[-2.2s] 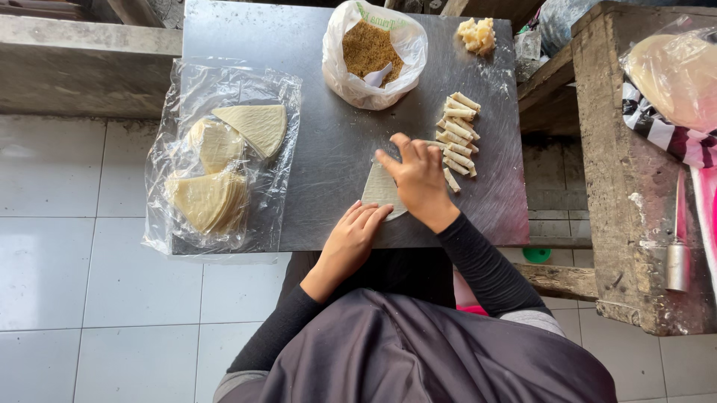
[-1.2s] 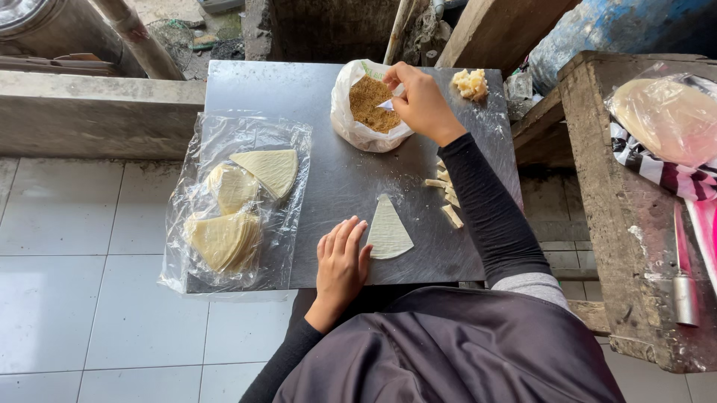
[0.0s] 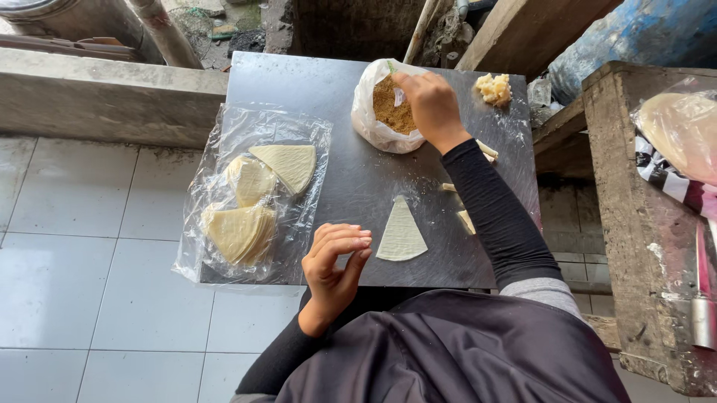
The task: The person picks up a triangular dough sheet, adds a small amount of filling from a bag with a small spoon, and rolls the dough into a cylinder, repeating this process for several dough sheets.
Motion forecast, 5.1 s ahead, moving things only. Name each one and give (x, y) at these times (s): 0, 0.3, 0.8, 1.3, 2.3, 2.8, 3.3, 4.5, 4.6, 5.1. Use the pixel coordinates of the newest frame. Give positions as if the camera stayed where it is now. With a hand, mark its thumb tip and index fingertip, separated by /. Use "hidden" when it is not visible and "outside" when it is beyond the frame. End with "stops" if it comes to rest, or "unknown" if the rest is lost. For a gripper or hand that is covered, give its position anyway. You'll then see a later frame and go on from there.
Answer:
small white plastic spoon: (399, 97) (392, 107) (395, 101) (445, 141) (412, 240) (434, 154) (414, 115) stops
triangular dough sheet: (401, 234) (401, 234) (401, 234) (401, 234) (401, 234) (401, 234) (401, 234) (415, 229) stops
left hand: (372, 246)/(365, 241) (375, 256)/(360, 225) (390, 257)/(382, 226) (390, 254)/(380, 227) (390, 252)/(378, 225) (392, 252)/(376, 226) (392, 252)/(375, 223) (408, 247)/(409, 226) (407, 245)/(410, 225) (405, 250)/(405, 222)
right hand: (407, 86)/(396, 76) (400, 96)/(388, 83) (401, 101)/(408, 79) (457, 148)/(473, 127) (428, 239)/(418, 224) (453, 152)/(455, 132) (434, 167)/(445, 142) (429, 240)/(438, 214) stops

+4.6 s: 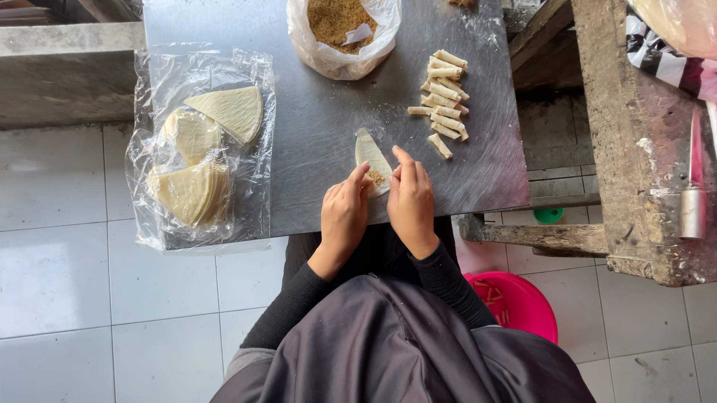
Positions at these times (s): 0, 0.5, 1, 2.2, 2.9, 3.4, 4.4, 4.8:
triangular dough sheet: (373, 166) (369, 165) (361, 163) (360, 159) (360, 154) (361, 159) (355, 150) (360, 167)
left hand: (367, 186)/(365, 163) (367, 191)/(359, 160) (363, 202)/(361, 170) (364, 173)/(346, 136) (359, 170)/(339, 143) (358, 172)/(356, 153) (350, 161)/(347, 146) (354, 177)/(343, 157)
right hand: (391, 178)/(397, 147) (387, 179)/(393, 150) (375, 189)/(368, 161) (364, 174)/(361, 132) (366, 169)/(374, 129) (365, 172)/(363, 145) (361, 163)/(365, 131) (365, 171)/(375, 138)

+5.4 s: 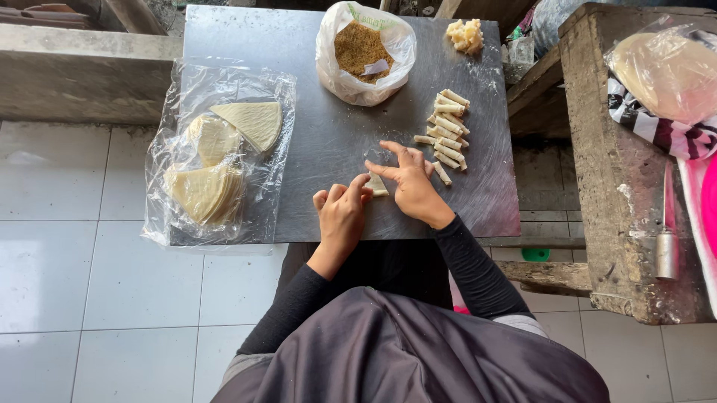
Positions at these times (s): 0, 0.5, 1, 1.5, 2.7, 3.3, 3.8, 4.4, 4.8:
triangular dough sheet: (376, 187) (376, 186) (373, 188) (373, 190) (379, 186) (379, 176) (452, 120) hidden hidden
small rolled dough cylinder: (425, 140) (425, 140) (425, 140) (425, 140) (425, 140) (425, 140) (425, 140) (371, 91) (312, 140)
left hand: (365, 192)/(366, 175) (365, 192)/(365, 177) (365, 194)/(364, 178) (364, 194)/(364, 175) (372, 174)/(356, 144) (277, 139)/(250, 112) (309, 147)/(289, 117) (357, 104)/(336, 70) (297, 138)/(273, 106)
right hand: (397, 183)/(367, 170) (389, 180)/(367, 166) (382, 183)/(368, 169) (379, 201)/(377, 172) (376, 171)/(403, 137) (382, 169)/(389, 143) (446, 137)/(455, 108) (425, 177)/(413, 157) (387, 168)/(364, 158)

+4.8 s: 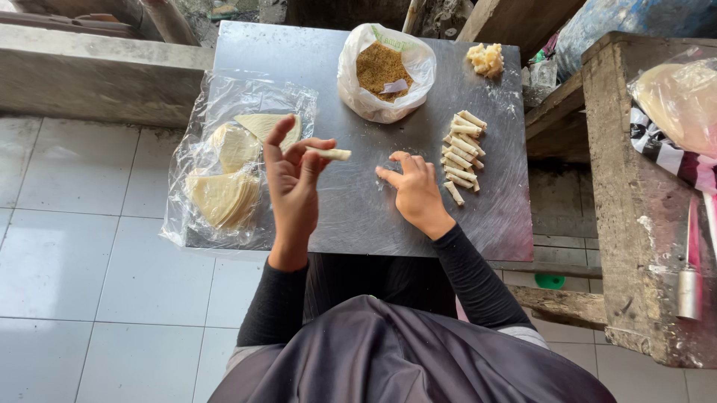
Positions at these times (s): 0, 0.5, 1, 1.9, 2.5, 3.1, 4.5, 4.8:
triangular dough sheet: (260, 127) (260, 127) (260, 127) (260, 127) (260, 127) (260, 127) (386, 197) (386, 201)
small rolled dough cylinder: (329, 153) (385, 183) (398, 210) (406, 214) (481, 132) hidden hidden hidden
left hand: (314, 150)/(293, 119) (382, 187)/(351, 141) (399, 217)/(352, 154) (405, 220)/(355, 166) (329, 152)/(292, 118) (271, 144)/(265, 121) (377, 234)/(394, 218) (376, 234)/(393, 220)
right hand: (400, 182)/(378, 171) (424, 197)/(421, 174) (409, 221)/(411, 207) (415, 230)/(440, 209) (482, 132)/(504, 104) (484, 137)/(497, 111) (410, 181)/(383, 171) (404, 177)/(387, 164)

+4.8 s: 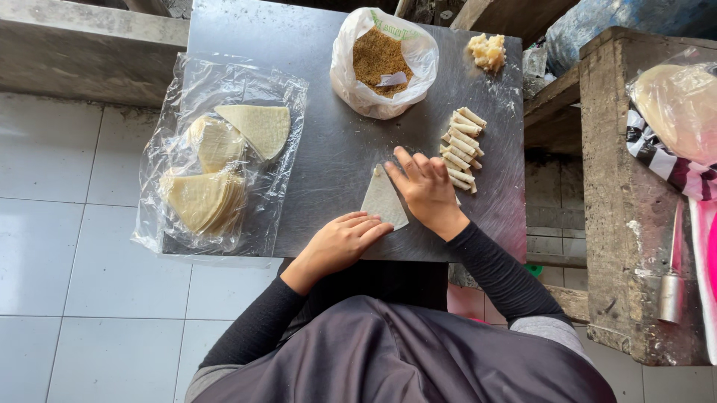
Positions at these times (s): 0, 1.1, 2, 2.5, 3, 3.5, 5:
small white plastic spoon: (392, 79) (385, 82) (367, 69) (414, 88) (390, 213) (382, 213) (387, 69)
left hand: (372, 238)/(389, 224) (366, 235)/(379, 210) (373, 218)/(352, 186) (368, 222)/(348, 184) (368, 219)/(348, 184) (364, 221)/(337, 185) (384, 213)/(362, 184)
right hand: (401, 179)/(384, 164) (396, 62)/(382, 45) (377, 67)/(376, 43) (430, 94)/(439, 67) (407, 213)/(400, 195) (394, 217)/(387, 198) (414, 167)/(423, 145)

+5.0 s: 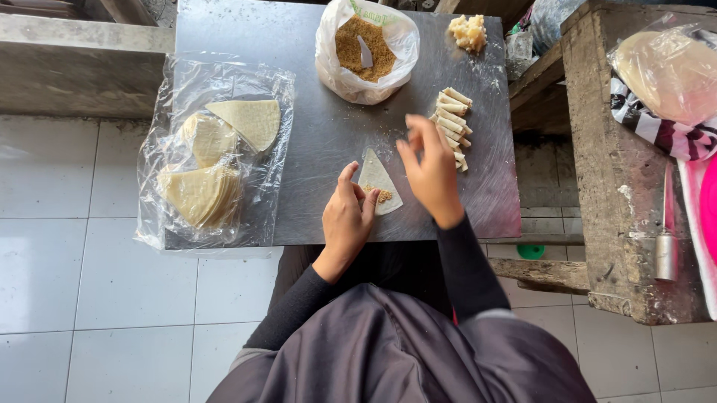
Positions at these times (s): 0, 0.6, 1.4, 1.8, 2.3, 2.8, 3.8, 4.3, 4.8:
triangular dough sheet: (378, 186) (383, 185) (381, 181) (380, 176) (377, 174) (377, 173) stops
left hand: (376, 192)/(353, 165) (378, 201)/(371, 172) (377, 213)/(382, 181) (376, 218)/(380, 181) (378, 202)/(384, 181) (378, 202)/(382, 177) (376, 199)/(380, 177) (374, 181)/(366, 150) (377, 193)/(376, 169)
right hand: (402, 145)/(410, 121) (399, 199)/(403, 174) (395, 198)/(402, 177) (386, 197)/(395, 172) (385, 199)/(395, 161) (385, 201)/(390, 162) (385, 195)/(383, 162) (378, 181)/(377, 142) (383, 186)/(385, 154)

